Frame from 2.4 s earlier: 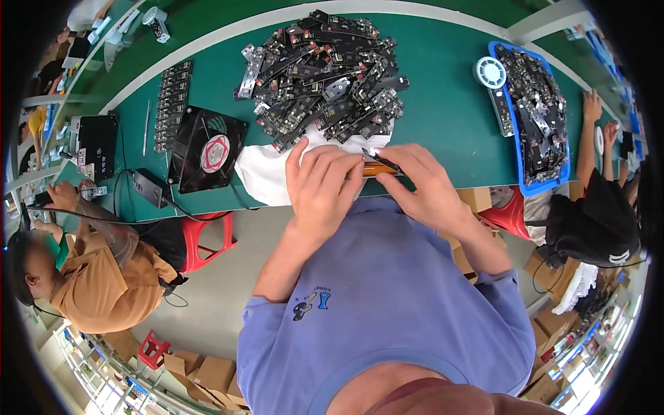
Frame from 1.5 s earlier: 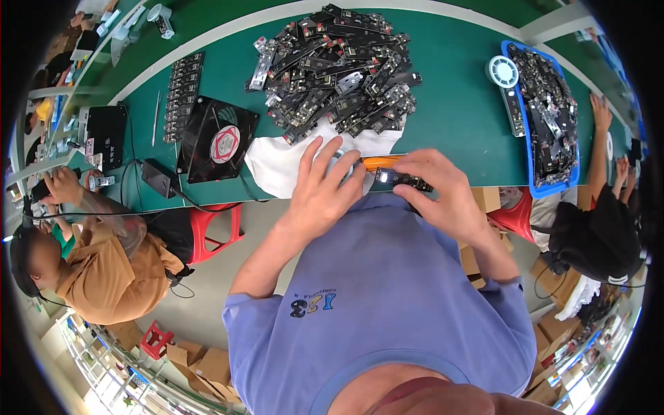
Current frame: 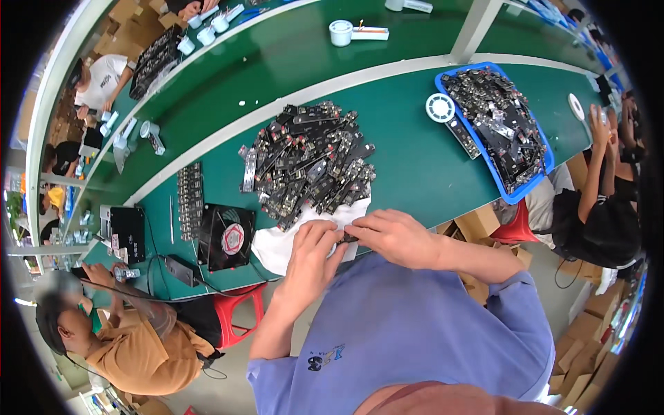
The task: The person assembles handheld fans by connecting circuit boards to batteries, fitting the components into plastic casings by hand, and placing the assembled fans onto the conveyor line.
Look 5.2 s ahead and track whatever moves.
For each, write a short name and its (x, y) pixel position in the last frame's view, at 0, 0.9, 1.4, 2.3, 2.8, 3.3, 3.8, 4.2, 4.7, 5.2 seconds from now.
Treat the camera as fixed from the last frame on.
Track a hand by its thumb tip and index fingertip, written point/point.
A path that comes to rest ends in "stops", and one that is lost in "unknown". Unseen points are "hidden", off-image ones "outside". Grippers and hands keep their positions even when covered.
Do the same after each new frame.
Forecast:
light blue handheld fan casing with orange battery: (342, 239) (336, 246) (255, 74) (237, 63) (230, 67) (228, 64) (217, 73) stops
narrow black circuit board: (351, 238) (346, 241) (277, 73) (248, 59) (238, 65) (238, 62) (228, 72) stops
light blue handheld fan casing with orange battery: (353, 33) (353, 33) (353, 33) (353, 33) (353, 33) (353, 33) (353, 33) (318, 44) (339, 220) (347, 229)
left hand: (343, 246)/(341, 234) (336, 251)/(332, 233) (338, 245)/(339, 235) (346, 255)/(342, 238) (345, 253)/(341, 236) (343, 249)/(339, 233) (341, 247)/(337, 232) (337, 242)/(337, 232) (338, 241)/(301, 208) (341, 249)/(331, 228)
right hand: (367, 244)/(351, 227) (371, 246)/(347, 229) (300, 88)/(292, 76) (284, 66)/(277, 58) (284, 71)/(262, 64) (276, 71)/(254, 63) (259, 55)/(248, 41) (335, 51)/(334, 45) (368, 220)/(357, 207) (372, 150)/(361, 139)

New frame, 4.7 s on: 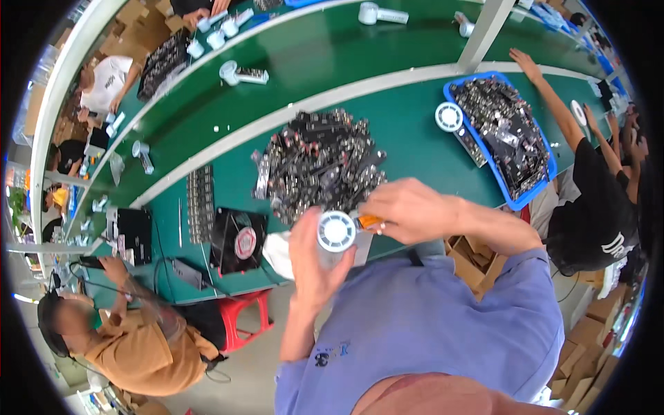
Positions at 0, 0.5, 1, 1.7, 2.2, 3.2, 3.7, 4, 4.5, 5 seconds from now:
light blue handheld fan casing with orange battery: (351, 227) (358, 236) (361, 235) (363, 236) (371, 234) (376, 229) (379, 230) stops
narrow black circuit board: hidden hidden hidden (407, 165) (413, 173) (383, 214) (383, 217) stops
left hand: (349, 249)/(314, 216) (351, 257)/(342, 236) (364, 248)/(363, 241) (361, 242)/(357, 234) (364, 237)/(361, 229) (370, 224)/(366, 219) (371, 226)/(368, 221) (372, 224)/(370, 221) stops
right hand: (378, 227)/(368, 215) (380, 160)/(370, 149) (369, 157)/(367, 144) (412, 171)/(409, 165) (415, 179)/(414, 163) (392, 217)/(378, 206) (389, 220)/(377, 211) (388, 222)/(377, 211) stops

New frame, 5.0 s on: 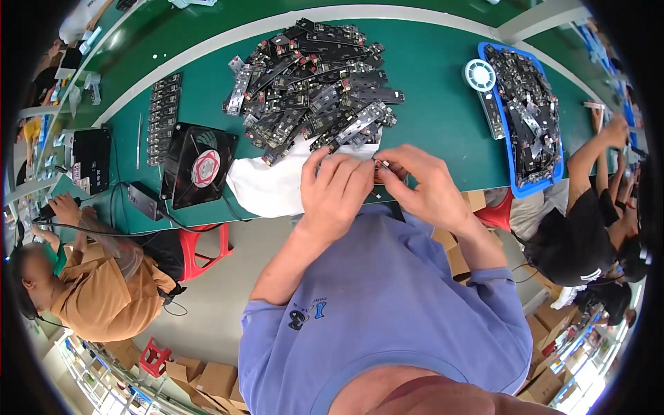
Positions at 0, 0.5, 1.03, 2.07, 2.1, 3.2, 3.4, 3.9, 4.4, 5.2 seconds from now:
light blue handheld fan casing with orange battery: (377, 178) (374, 178) (374, 178) (371, 176) (371, 176) (347, 159) (342, 156) (341, 154) (343, 154) (368, 172)
narrow black circuit board: (385, 166) (389, 170) (391, 171) (382, 172) (382, 172) hidden hidden hidden hidden (396, 176)
left hand: (363, 170)/(368, 166) (366, 173)/(366, 166) (364, 172)/(366, 166) (362, 179)/(365, 172) (362, 179)/(365, 172) (344, 177)/(347, 168) (341, 171)/(342, 164) (340, 169)/(342, 164) (343, 170)/(344, 166) (358, 169)/(360, 162)
right hand: (384, 174)/(380, 157) (381, 174)/(380, 159) (379, 170)/(380, 158) (381, 182)/(378, 163) (381, 182)/(377, 162) (360, 184)/(362, 168) (355, 180)/(358, 163) (352, 178)/(358, 165) (355, 180)/(361, 170) (385, 190)/(385, 158)

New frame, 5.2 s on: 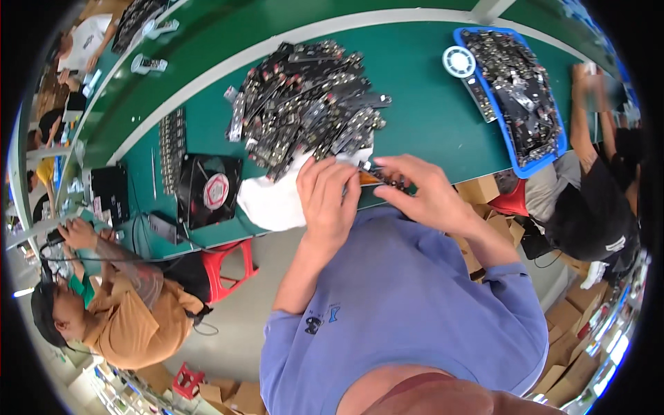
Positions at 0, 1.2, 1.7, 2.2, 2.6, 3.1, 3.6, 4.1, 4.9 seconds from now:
light blue handheld fan casing with orange battery: (363, 178) (353, 180) (349, 179) (351, 180) (352, 179) (346, 184) (352, 178) (348, 179) (345, 183)
narrow black circuit board: (389, 177) (389, 180) (384, 176) (394, 185) (388, 185) (369, 181) (366, 178) stops
left hand: (354, 177)/(353, 169) (341, 203)/(347, 189) (342, 190)/(341, 174) (341, 202)/(346, 187) (338, 200)/(345, 184) (351, 195)/(346, 164) (353, 193)/(351, 175) (347, 190)/(346, 156) (342, 205)/(348, 194)
right hand: (381, 193)/(376, 162) (391, 193)/(388, 169) (393, 189)/(386, 168) (402, 199)/(396, 177) (397, 197)/(391, 174) (387, 194)/(375, 172) (383, 180)/(370, 162) (379, 191)/(366, 173) (380, 184)/(371, 166)

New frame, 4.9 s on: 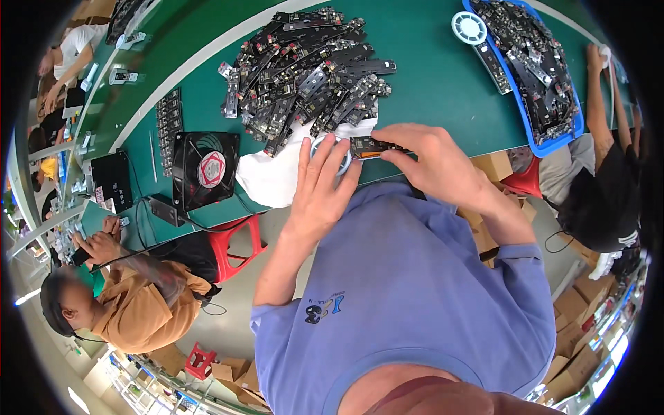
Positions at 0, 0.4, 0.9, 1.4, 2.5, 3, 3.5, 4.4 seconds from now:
light blue handheld fan casing with orange battery: (351, 153) (350, 151) (352, 152) (352, 154) (330, 126) outside outside outside
narrow black circuit board: (376, 145) (377, 144) (379, 146) (375, 148) (362, 121) outside outside outside
light blue handheld fan casing with orange battery: hidden hidden hidden hidden outside outside outside (332, 112)
left hand: (348, 177)/(354, 164) (343, 173)/(352, 158) (348, 165)/(342, 142) (352, 167)/(348, 143) (351, 196)/(340, 186) (364, 183)/(361, 165) (363, 189)/(362, 173) (377, 154)/(310, 104)
right hand: (389, 154)/(378, 134) (386, 155)/(376, 134) (387, 156)/(376, 138) (388, 162)/(376, 148) (397, 144)/(384, 126) outside outside (355, 181)/(351, 128)

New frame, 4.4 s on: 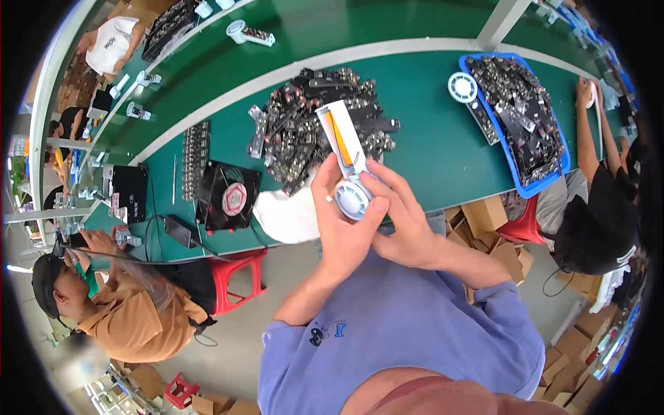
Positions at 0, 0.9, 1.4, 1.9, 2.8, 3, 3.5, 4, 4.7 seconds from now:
light blue handheld fan casing with orange battery: (347, 164) (370, 199) (370, 197) (368, 194) (372, 193) (372, 191) (368, 198) (372, 189) (372, 190)
narrow black circuit board: hidden hidden hidden hidden hidden hidden hidden (301, 113) (304, 80)
left hand: (382, 199)/(329, 155) (364, 218)/(365, 206) (359, 205)/(361, 195) (378, 210)/(379, 202) (382, 210)/(384, 203) (383, 209)/(384, 202) (379, 212)/(381, 207) (381, 208)/(383, 201) (382, 209)/(384, 200)
right hand: (361, 223)/(362, 177) (413, 393)/(378, 367) (450, 330)/(432, 333) (312, 183)/(294, 175) (296, 162)/(289, 158) (287, 145)/(280, 139) (287, 179)/(282, 164) (315, 96)/(319, 92) (305, 82)/(312, 70)

